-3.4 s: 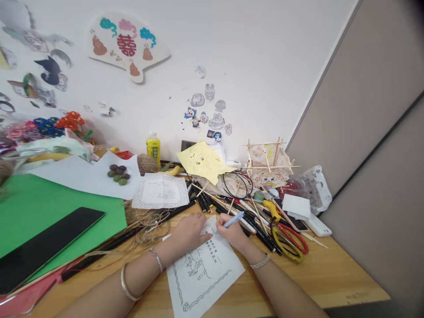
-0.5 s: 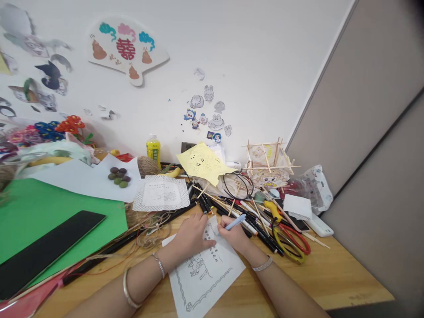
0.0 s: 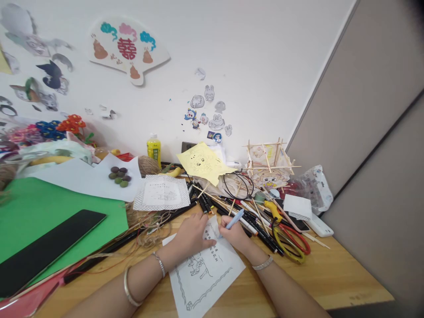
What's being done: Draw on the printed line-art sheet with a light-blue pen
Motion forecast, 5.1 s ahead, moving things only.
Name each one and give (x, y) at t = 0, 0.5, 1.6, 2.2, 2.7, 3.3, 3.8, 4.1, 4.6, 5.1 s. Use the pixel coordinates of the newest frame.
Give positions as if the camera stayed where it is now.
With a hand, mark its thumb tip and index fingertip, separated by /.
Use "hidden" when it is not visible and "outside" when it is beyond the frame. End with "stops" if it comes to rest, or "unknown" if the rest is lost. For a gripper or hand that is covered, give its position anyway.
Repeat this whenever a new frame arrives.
printed line-art sheet: (200, 265) (200, 265) (197, 262) (197, 261) (198, 262) (198, 262) (198, 262) (198, 262) (194, 260) (193, 259)
left hand: (213, 242)/(206, 228) (213, 242)/(207, 228) (209, 239)/(206, 223) (212, 238)/(207, 224) (212, 239)/(207, 225) (211, 239)/(207, 226) (212, 239)/(207, 226) (212, 239)/(207, 225) (209, 237)/(206, 224) (210, 239)/(208, 219)

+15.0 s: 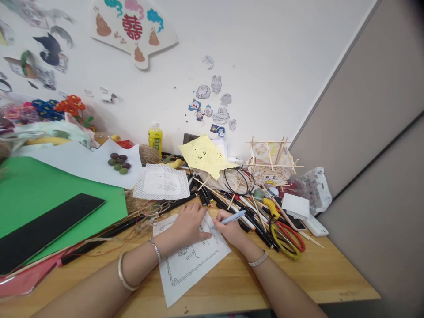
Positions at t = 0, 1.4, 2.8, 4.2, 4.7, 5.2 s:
light-blue pen: (233, 217) (247, 212) (243, 220) (231, 220) stops
printed line-art sheet: (188, 249) (204, 218) (189, 239) (183, 240) stops
left hand: (210, 235)/(208, 213) (198, 189)/(194, 194) (201, 226)/(213, 214) (207, 229)/(205, 221) stops
right hand: (214, 221)/(220, 226) (236, 197)/(231, 197) (226, 208)/(224, 212) (213, 225)/(222, 228) stops

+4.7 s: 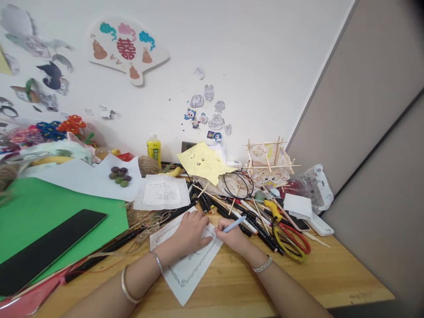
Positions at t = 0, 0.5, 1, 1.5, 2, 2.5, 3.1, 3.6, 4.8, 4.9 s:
light-blue pen: (234, 224) (233, 223) (234, 222) (235, 223) (235, 222) (234, 225) (234, 226) (234, 226) (244, 222) (244, 222)
printed line-art sheet: (186, 250) (186, 250) (186, 250) (186, 250) (186, 250) (186, 250) (186, 250) (186, 250) (189, 258) hidden
left hand: (209, 238)/(207, 228) (209, 238)/(207, 228) (209, 238)/(207, 228) (209, 237)/(207, 228) (209, 238)/(207, 228) (209, 238)/(207, 228) (209, 238)/(207, 228) (209, 238)/(207, 228) (193, 230)/(183, 223) unknown
right hand: (216, 231)/(223, 234) (217, 232)/(223, 234) (218, 230)/(224, 233) (218, 230)/(224, 233) (217, 230)/(224, 233) (215, 231)/(223, 234) (216, 231)/(223, 234) (216, 230)/(223, 234) (230, 208)/(232, 209) (232, 206)/(233, 209)

